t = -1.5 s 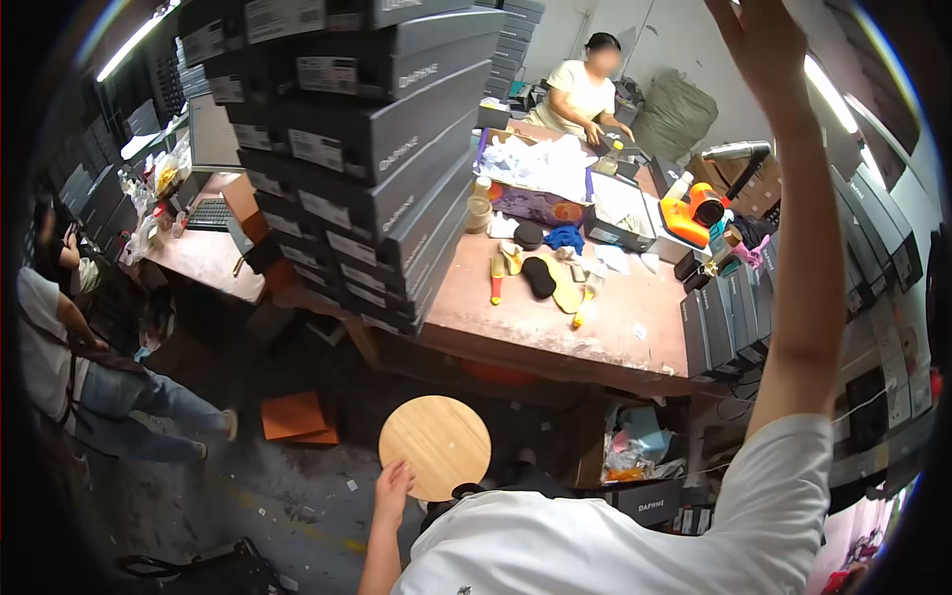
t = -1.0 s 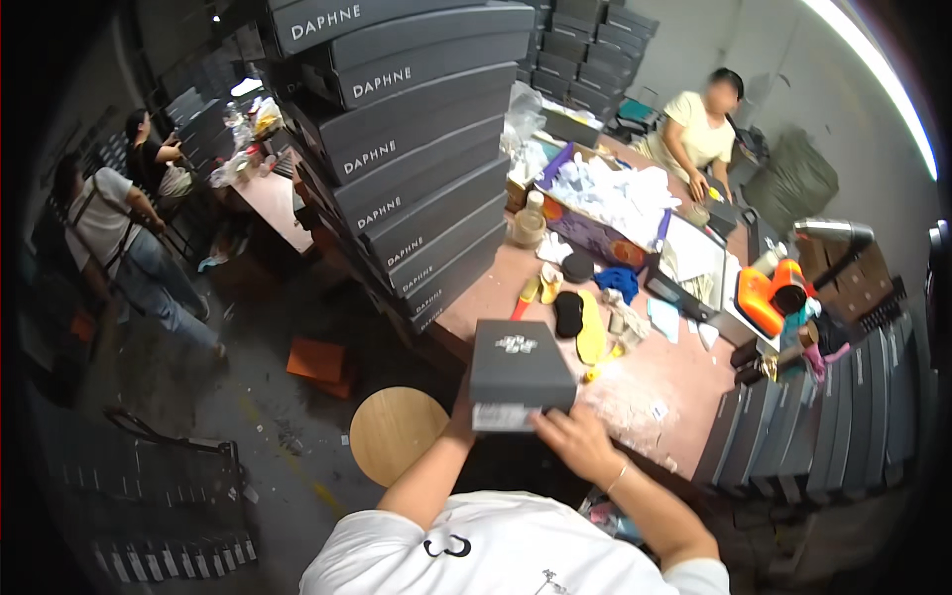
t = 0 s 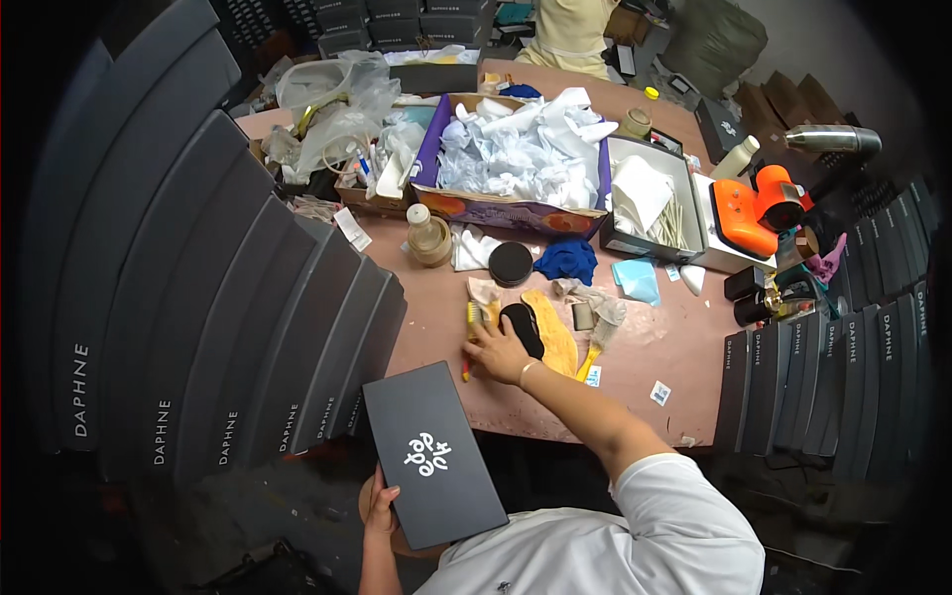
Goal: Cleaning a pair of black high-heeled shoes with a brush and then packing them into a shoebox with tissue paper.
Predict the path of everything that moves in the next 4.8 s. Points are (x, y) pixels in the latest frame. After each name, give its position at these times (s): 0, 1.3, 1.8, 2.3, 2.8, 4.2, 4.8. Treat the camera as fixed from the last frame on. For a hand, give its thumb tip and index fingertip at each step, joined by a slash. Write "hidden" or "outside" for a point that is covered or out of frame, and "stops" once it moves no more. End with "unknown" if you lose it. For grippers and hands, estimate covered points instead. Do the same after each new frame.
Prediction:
dark grey shoebox lid: (431, 454) (472, 392) (544, 367) (436, 377) stops
grey shoebox base: hidden hidden (552, 447) (542, 363) stops
black high-heeled shoe: hidden hidden hidden (549, 369) (571, 389) (484, 401) (506, 401)
black oval sponge: (522, 329) (605, 277) stops
red and yellow brush: (470, 342) (589, 297) stops
yellow insole-shaped pad: (553, 333) (619, 302) stops
white toe insert: hidden hidden hidden hidden hidden (525, 356) (492, 372)
left hand: (393, 492)/(391, 454) (454, 402)/(452, 394) (499, 380)/(482, 368) (529, 418)/(531, 384) (476, 321)/(484, 312) (448, 385)/(502, 392) (464, 380)/(520, 391)
right hand: (473, 369)/(468, 346) (521, 309)/(517, 279) (598, 378)/(592, 363) (568, 367)/(568, 339) (602, 369)/(584, 363) (533, 370)/(530, 343) (511, 389)/(506, 381)

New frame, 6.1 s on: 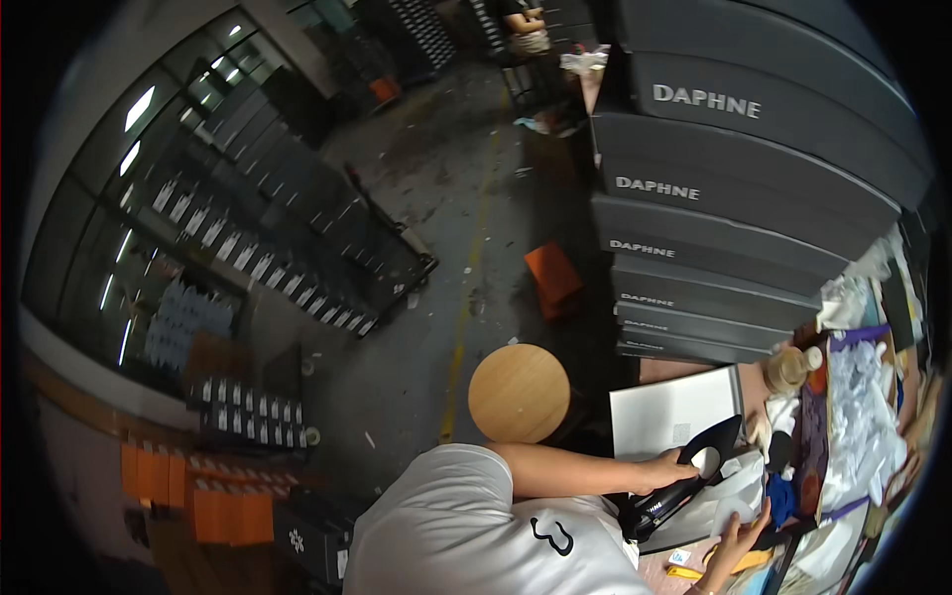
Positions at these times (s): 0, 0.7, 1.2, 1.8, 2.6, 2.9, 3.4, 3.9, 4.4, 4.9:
black high-heeled shoe: (684, 476) (658, 502) (674, 484) (699, 490) (688, 465) (718, 424) stops
black high-heeled shoe: (683, 498) (683, 498) (683, 498) (683, 498) (683, 498) (683, 488) (717, 472) (706, 458) (711, 484) (705, 496)
white toe insert: (707, 461) (694, 462) (684, 463) (697, 484) (703, 454) (720, 412) stops
white toe insert: hidden hidden hidden hidden hidden hidden (728, 487) (728, 487) (724, 501) (708, 496)
left hand: (697, 471)/(693, 463) (686, 465)/(694, 477) (683, 458)/(680, 476) (701, 459)/(704, 480) (677, 466)/(682, 471) (689, 457)/(693, 456) (730, 447)/(723, 463) (714, 433)/(703, 456) (719, 445)/(712, 482) (715, 460)/(715, 491)
right hand: (733, 516)/(754, 497) (691, 503)/(699, 491) (709, 484)/(743, 457) (700, 494)/(706, 484) (710, 483)/(735, 473) (645, 509)/(652, 516) (682, 512)/(697, 502) (692, 482)/(722, 473) (725, 504)/(731, 504) (700, 510)/(711, 504)

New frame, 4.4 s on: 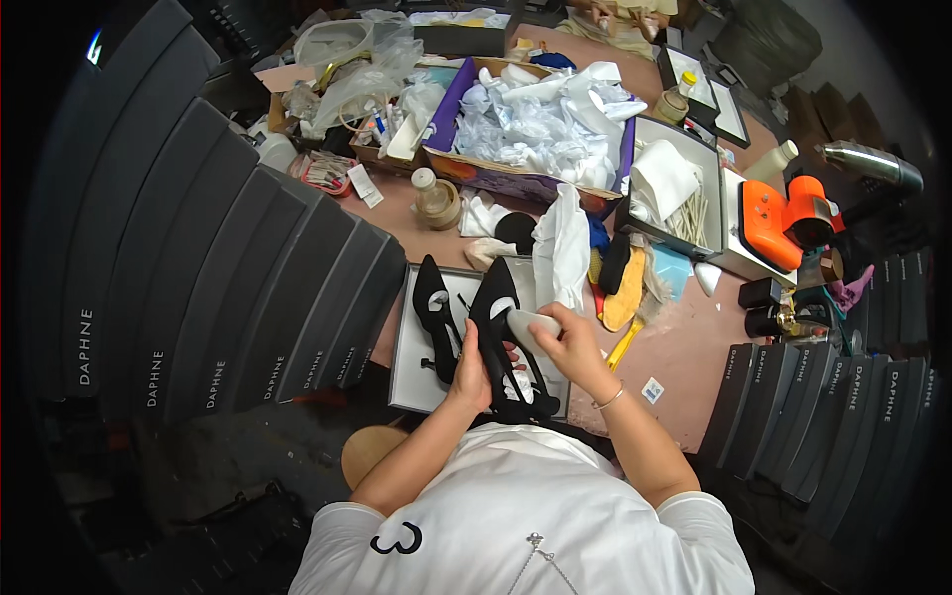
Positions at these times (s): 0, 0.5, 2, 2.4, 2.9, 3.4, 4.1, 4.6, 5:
black high-heeled shoe: (436, 317) (436, 317) (436, 317) (436, 317) (436, 317) (442, 318) (444, 330) (420, 339) (478, 336)
black high-heeled shoe: (504, 336) (510, 351) (519, 362) (517, 368) (528, 349) (510, 327) (515, 328) (533, 332) (576, 336)
white toe insert: (437, 302) (437, 302) (437, 302) (437, 302) (437, 302) (441, 303) (446, 323) hidden hidden
white toe insert: (531, 324) (515, 343) (515, 334) (505, 331) (518, 321) (516, 309) (521, 312) (523, 308) hidden
left hand: (464, 319)/(508, 331) (471, 333)/(516, 331) (474, 339)/(527, 355) (465, 339)/(516, 367) (490, 338)/(519, 348) (454, 345)/(430, 325) (470, 394)/(441, 346) (442, 376)/(430, 343) (444, 406)/(484, 394)
right hand: (532, 328)/(537, 318) (526, 358)/(525, 343) (517, 354)/(513, 334) (511, 335)/(513, 311) (519, 314)/(533, 293) (492, 403)/(511, 356) (511, 390)/(526, 360) (547, 395)/(545, 369) (643, 388)/(610, 370)

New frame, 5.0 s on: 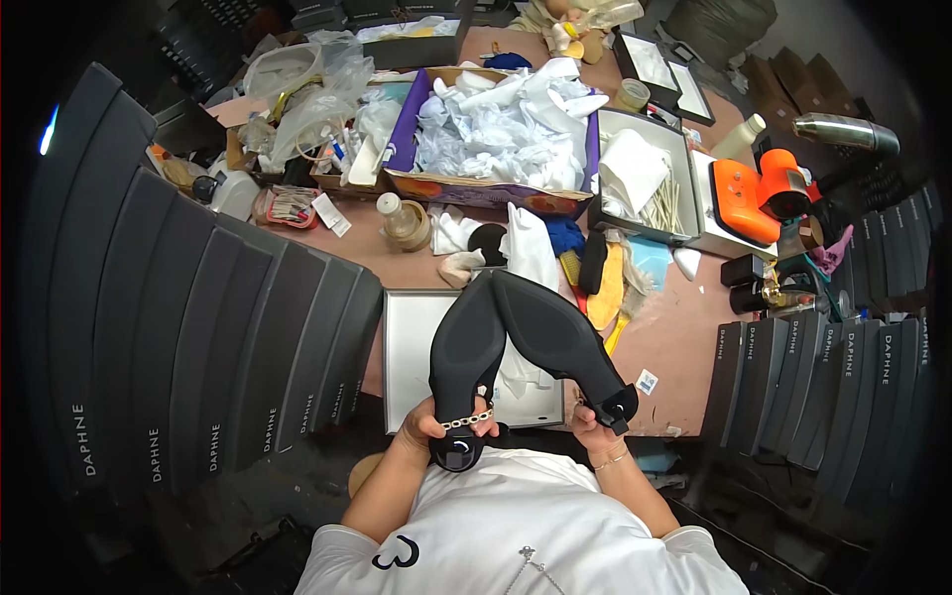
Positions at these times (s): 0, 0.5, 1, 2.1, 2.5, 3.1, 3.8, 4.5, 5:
black high-heeled shoe: (464, 364) (460, 390) (464, 410) (470, 431) (473, 420) (459, 410) (476, 429) (451, 425) (428, 407)
black high-heeled shoe: (562, 345) (504, 398) stops
black oval sponge: (592, 262) (592, 262) (592, 262) (562, 262) (536, 301) (492, 257) (501, 412) (474, 457) (510, 389)
left hand: (440, 435)/(478, 416) (420, 442)/(457, 435) (452, 357)/(490, 364) (445, 393)/(489, 385) (454, 384)/(496, 383) (427, 372)/(475, 363) (439, 387)/(496, 381) (413, 384)/(463, 381) (395, 383)/(438, 376)
right hand: (635, 384)/(600, 372) (537, 358)/(535, 334) (481, 357)/(471, 369) (567, 257)/(571, 242) (541, 305)/(530, 284) (501, 268)/(491, 248) (517, 373)/(501, 364) (487, 466)/(456, 467) (525, 408)/(504, 395)

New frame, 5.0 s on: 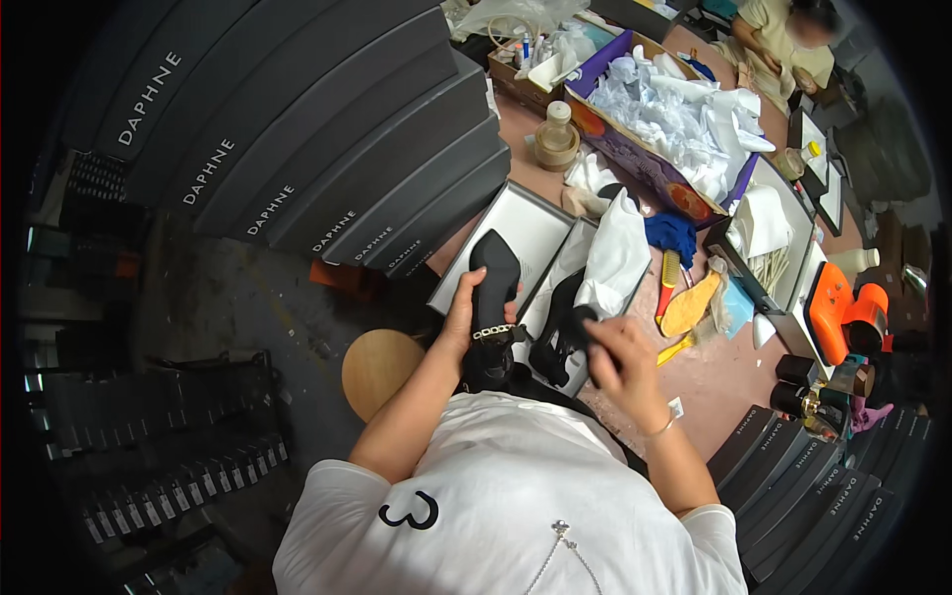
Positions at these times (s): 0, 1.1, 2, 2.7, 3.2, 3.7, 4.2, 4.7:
black high-heeled shoe: (492, 305) (530, 249) stops
black high-heeled shoe: (558, 327) (558, 327) (552, 315) (534, 323) (538, 312) (560, 347) (573, 340) (575, 326)
black oval sponge: (585, 327) (592, 306) (606, 310) (651, 202) (570, 323) (601, 267) (657, 303) (645, 309)
left hand: (480, 263)/(518, 283) (548, 312)/(534, 257) (556, 344)/(560, 373) (521, 288)/(550, 293) (523, 272)/(562, 290) (549, 312)/(581, 328) (533, 312)/(581, 360) (549, 310)/(579, 341)
right hand: (592, 351)/(586, 324) (585, 320)/(588, 295) (613, 325)/(617, 287) (651, 209)/(652, 186) (584, 346)/(566, 318) (592, 319)/(589, 295) (651, 305)/(660, 294) (682, 328)/(686, 333)

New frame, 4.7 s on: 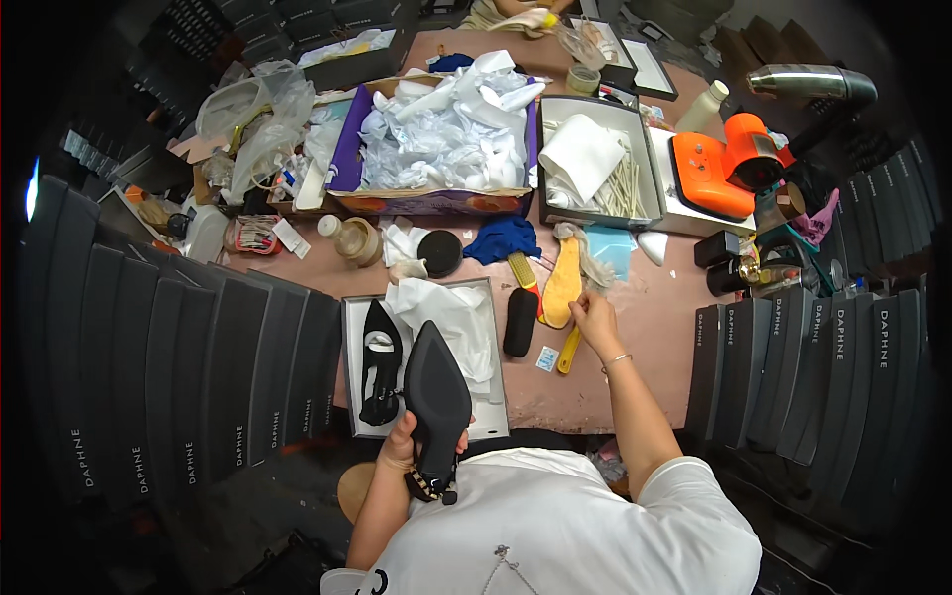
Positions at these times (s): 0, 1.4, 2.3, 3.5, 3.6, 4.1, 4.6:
black high-heeled shoe: (434, 409) (435, 380) (408, 356) (409, 365) (403, 365) (391, 362) (375, 360)
black oval sponge: (519, 321) (519, 321) (519, 321) (521, 319) (514, 315) (453, 406) (476, 383)
red and yellow brush: (525, 277) (474, 282) (548, 297) (526, 293) stops
left hand: (401, 415)/(461, 405) (386, 362)/(461, 377) (341, 323)/(402, 318) (405, 372)/(425, 342) (394, 361)/(419, 342) (380, 351)/(420, 351) (350, 362)/(405, 352)
right hand: (572, 305)/(580, 306) (481, 400)/(457, 376) (560, 312)/(559, 293) (513, 318)/(532, 308) (505, 319)/(524, 306) (478, 416)/(443, 408) (503, 400)/(476, 380)

